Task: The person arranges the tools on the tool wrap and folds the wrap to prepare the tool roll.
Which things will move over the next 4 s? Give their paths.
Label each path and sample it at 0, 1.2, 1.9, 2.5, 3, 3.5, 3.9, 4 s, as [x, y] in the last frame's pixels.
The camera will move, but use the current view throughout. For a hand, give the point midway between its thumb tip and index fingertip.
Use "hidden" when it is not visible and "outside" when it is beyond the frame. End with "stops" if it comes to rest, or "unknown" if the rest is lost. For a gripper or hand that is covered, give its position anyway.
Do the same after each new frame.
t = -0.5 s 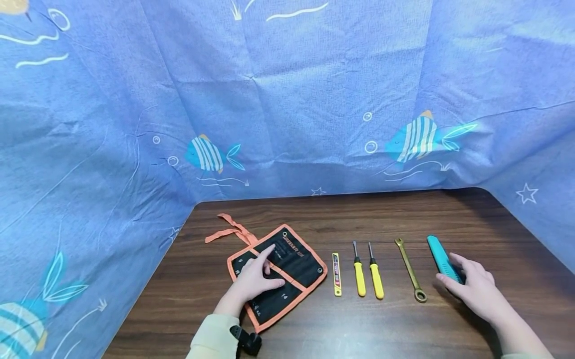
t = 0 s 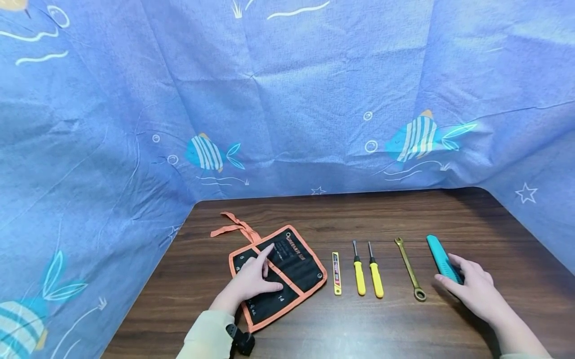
teal utility knife: [444, 263] [444, 263] [444, 263] [442, 262] [443, 261] [445, 260] [433, 252] [429, 250]
left hand: [278, 264] [275, 274] [275, 270] [280, 276] [278, 275] [285, 287] [285, 292] [286, 293]
right hand: [447, 266] [446, 267] [445, 266] [443, 264] [446, 264] [451, 266] [440, 258] [435, 257]

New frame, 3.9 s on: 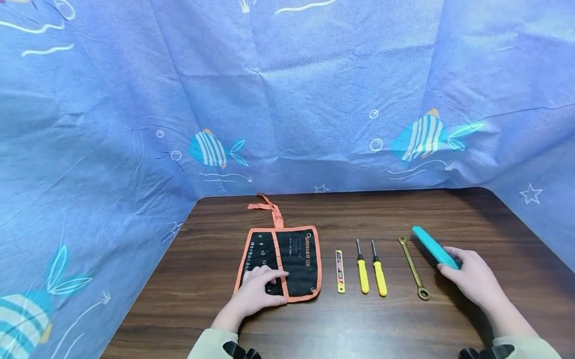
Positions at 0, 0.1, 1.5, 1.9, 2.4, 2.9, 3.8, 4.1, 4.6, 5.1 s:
teal utility knife: [438, 251] [434, 250] [356, 262] [338, 269] [323, 282] [314, 284] [305, 286] [305, 287] [305, 287] [298, 288]
right hand: [444, 257] [440, 256] [365, 267] [345, 274] [331, 286] [319, 287] [300, 291] [311, 288] [320, 288] [309, 289]

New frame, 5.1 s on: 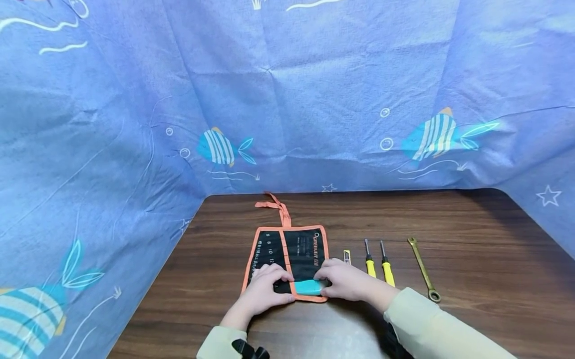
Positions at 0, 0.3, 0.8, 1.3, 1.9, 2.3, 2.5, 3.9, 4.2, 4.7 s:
right hand: [318, 289] [310, 289] [301, 290] [312, 282] [359, 267] [392, 262] [404, 261] [424, 275] [424, 279] [425, 281]

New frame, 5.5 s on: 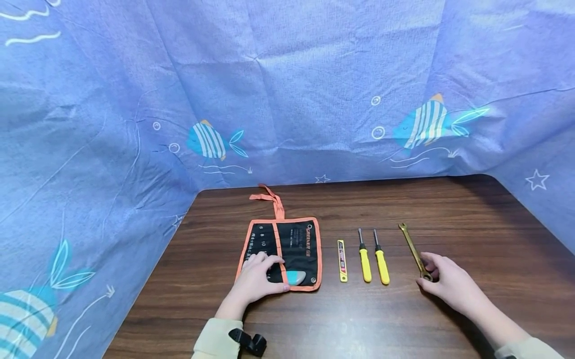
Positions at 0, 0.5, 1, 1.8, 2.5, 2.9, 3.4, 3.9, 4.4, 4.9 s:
brass-colored wrench: [415, 252] [413, 252] [415, 257] [419, 256] [417, 250] [412, 246] [389, 243] [361, 253] [333, 259] [314, 267]
right hand: [422, 270] [429, 265] [432, 265] [429, 257] [421, 248] [416, 246] [399, 244] [373, 250] [344, 258] [324, 264]

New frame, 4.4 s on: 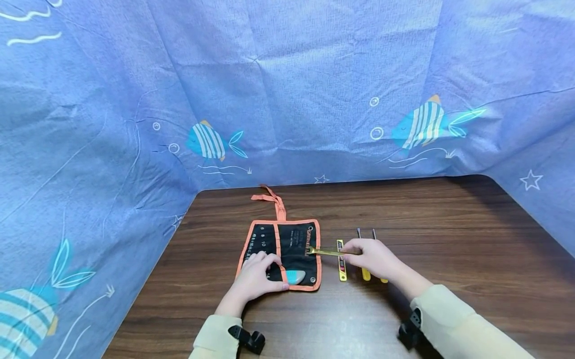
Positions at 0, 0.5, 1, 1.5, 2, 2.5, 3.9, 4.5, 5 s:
brass-colored wrench: [334, 253] [318, 262] [306, 262] [297, 263] [301, 262] [301, 261] [289, 263] stops
left hand: [286, 277] [286, 276] [286, 276] [286, 273] [286, 274] [286, 275] [286, 273] [284, 267] [285, 265]
right hand: [343, 257] [324, 264] [311, 264] [300, 265] [319, 266] [327, 262] [299, 266] [324, 253] [358, 251]

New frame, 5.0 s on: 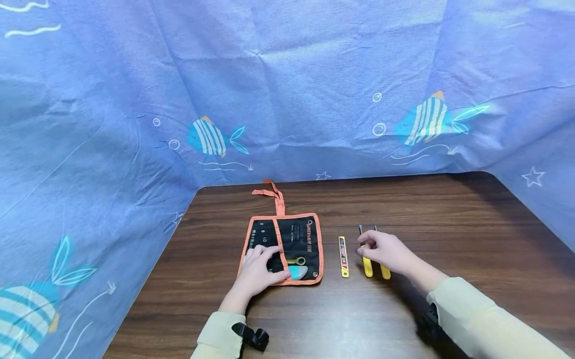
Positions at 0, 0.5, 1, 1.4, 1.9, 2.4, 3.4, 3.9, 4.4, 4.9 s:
yellow-handled screwdriver: [385, 271] [385, 271] [388, 249] [389, 251] [391, 252] [389, 249] [329, 245] [309, 246] [300, 242] [296, 242]
right hand: [360, 248] [379, 255] [384, 257] [384, 256] [386, 256] [389, 254] [336, 252] [316, 251] [306, 247] [308, 247]

